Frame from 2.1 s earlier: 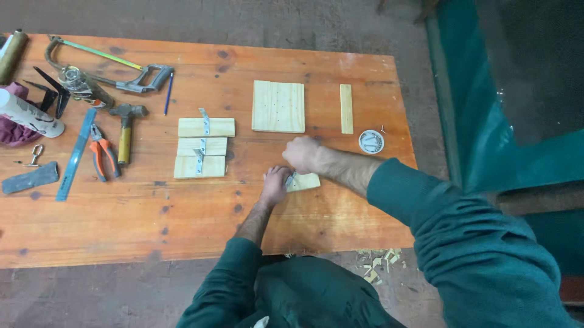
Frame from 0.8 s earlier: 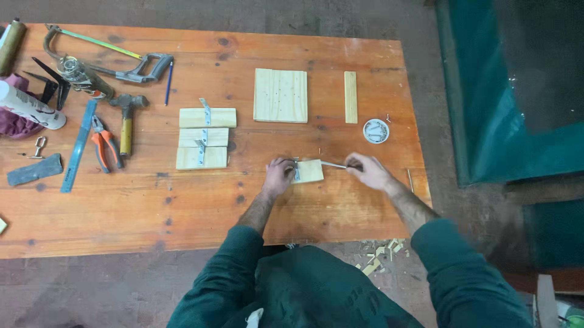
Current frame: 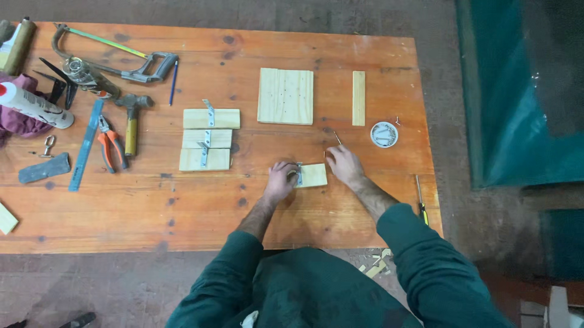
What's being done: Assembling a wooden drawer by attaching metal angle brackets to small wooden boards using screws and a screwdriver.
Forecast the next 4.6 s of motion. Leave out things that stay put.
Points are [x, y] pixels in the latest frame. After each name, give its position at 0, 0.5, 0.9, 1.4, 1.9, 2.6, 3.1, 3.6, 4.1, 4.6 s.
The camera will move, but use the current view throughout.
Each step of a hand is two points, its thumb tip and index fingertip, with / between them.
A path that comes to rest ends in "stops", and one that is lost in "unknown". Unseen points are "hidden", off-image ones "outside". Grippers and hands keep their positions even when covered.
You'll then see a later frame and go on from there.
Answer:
small screw: [325, 154] [317, 157] [317, 164] [299, 183] stops
right hand: [328, 159]/[327, 151] [317, 159]/[314, 158] [314, 163]/[314, 160] [301, 185]/[299, 181] [298, 187]/[297, 184] stops

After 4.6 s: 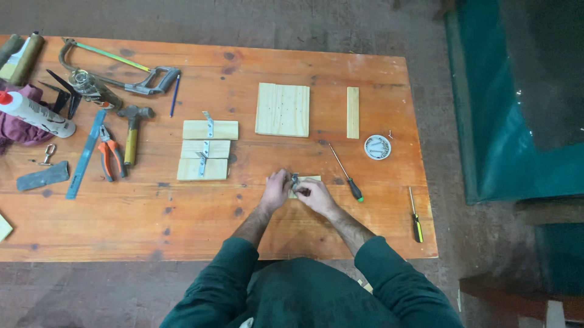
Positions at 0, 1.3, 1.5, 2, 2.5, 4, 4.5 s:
black and green screwdriver: [347, 174] [347, 174] [347, 174] [349, 175] [351, 171] [304, 181] [306, 184]
left hand: [292, 182]/[290, 179] [295, 185]/[296, 176] [296, 184]/[296, 175] [286, 184]/[289, 174] [298, 192]/[297, 188] stops
right hand: [295, 195]/[294, 190] [295, 194]/[293, 189] [295, 193]/[294, 188] [349, 183]/[353, 168] [357, 176]/[358, 171] [314, 179]/[319, 176] [316, 182]/[320, 179]

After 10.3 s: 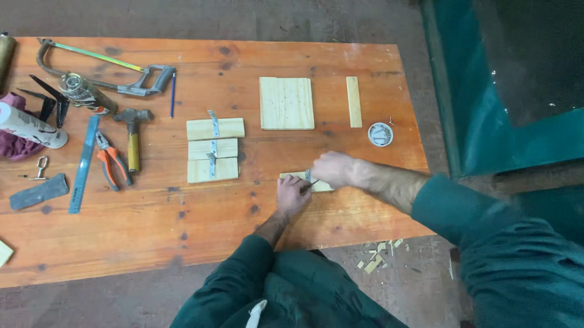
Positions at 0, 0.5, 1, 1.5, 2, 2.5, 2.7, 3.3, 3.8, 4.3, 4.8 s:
right hand: [332, 180]/[325, 177] [327, 173]/[324, 174] [326, 178]/[324, 175] [326, 182]/[327, 176] [325, 176]/[327, 171] [334, 189]/[329, 180] [333, 182]/[334, 174] [319, 178]/[321, 180] [325, 179]/[324, 180] [324, 174]/[322, 172] [328, 175]/[327, 179]

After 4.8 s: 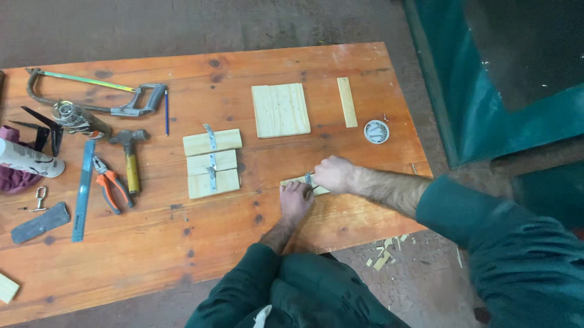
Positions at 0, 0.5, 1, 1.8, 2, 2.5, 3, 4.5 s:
black and green screwdriver: [316, 187] [312, 189] [311, 187] [313, 188] [314, 188] hidden hidden [363, 184]
left hand: [312, 194]/[311, 189] [313, 195]/[311, 190] [312, 193]/[311, 189] [314, 194]/[311, 191] [314, 194]/[313, 189] [315, 194]/[311, 191] [314, 194]/[310, 191] [308, 205]/[299, 178]
right hand: [329, 180]/[328, 183] [320, 185]/[321, 181] [320, 187]/[325, 192] [315, 186]/[318, 184] [323, 184]/[323, 184] [318, 188]/[321, 188] [312, 185]/[315, 191] [369, 196]/[371, 191]

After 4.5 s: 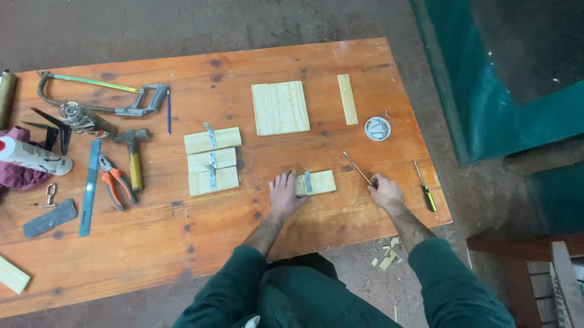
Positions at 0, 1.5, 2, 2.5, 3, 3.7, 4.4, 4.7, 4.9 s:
small wooden board with metal angle bracket: [308, 184] [274, 191] [244, 188] [238, 115] [225, 118] [212, 117] stops
left hand: [306, 198]/[297, 171] [271, 210]/[267, 183] [229, 210]/[209, 193] [182, 164]/[177, 158] [200, 148]/[192, 142] [198, 147]/[193, 139] [197, 150]/[192, 141] [194, 148]/[190, 143] [186, 144]/[185, 140]
right hand: [368, 189]/[371, 184] [293, 201]/[281, 178] [268, 198]/[255, 174] [257, 133]/[254, 107] [244, 126]/[236, 107] [229, 122]/[225, 107] [233, 117]/[229, 102] [243, 122]/[240, 111] [250, 125]/[247, 116]

